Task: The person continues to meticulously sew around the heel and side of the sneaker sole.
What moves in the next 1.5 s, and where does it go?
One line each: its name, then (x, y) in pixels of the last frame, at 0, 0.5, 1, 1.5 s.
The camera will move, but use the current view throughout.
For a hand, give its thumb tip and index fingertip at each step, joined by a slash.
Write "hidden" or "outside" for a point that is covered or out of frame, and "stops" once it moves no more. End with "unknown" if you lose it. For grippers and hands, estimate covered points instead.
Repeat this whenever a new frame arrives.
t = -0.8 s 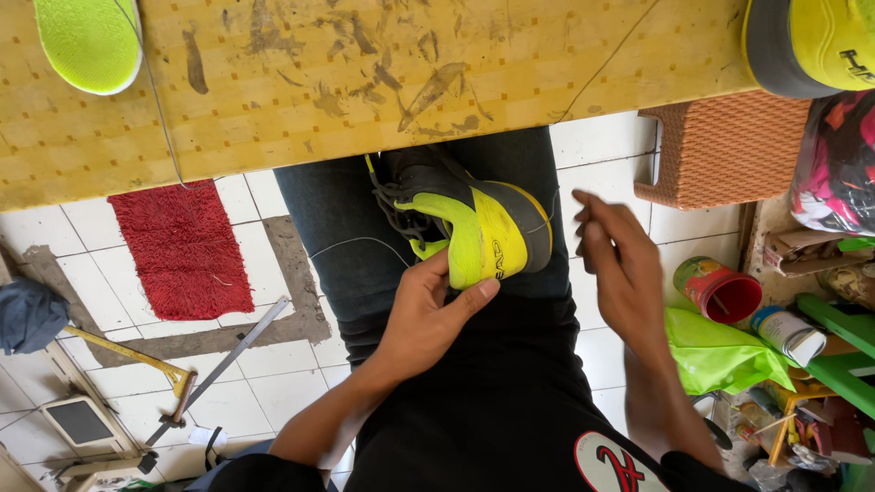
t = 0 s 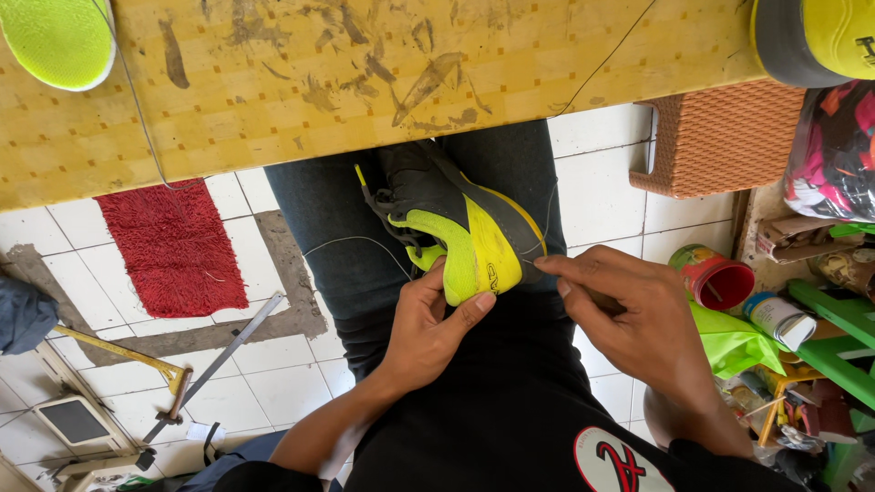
stitching awl: (581, 287) (584, 286) (564, 265) (578, 252)
left hand: (498, 296)/(496, 283) (492, 296)/(494, 269) (499, 294)/(498, 268) (511, 290)/(504, 260)
right hand: (567, 277)/(539, 262) (569, 279)/(537, 263) (560, 273)/(538, 266) (548, 257)/(549, 258)

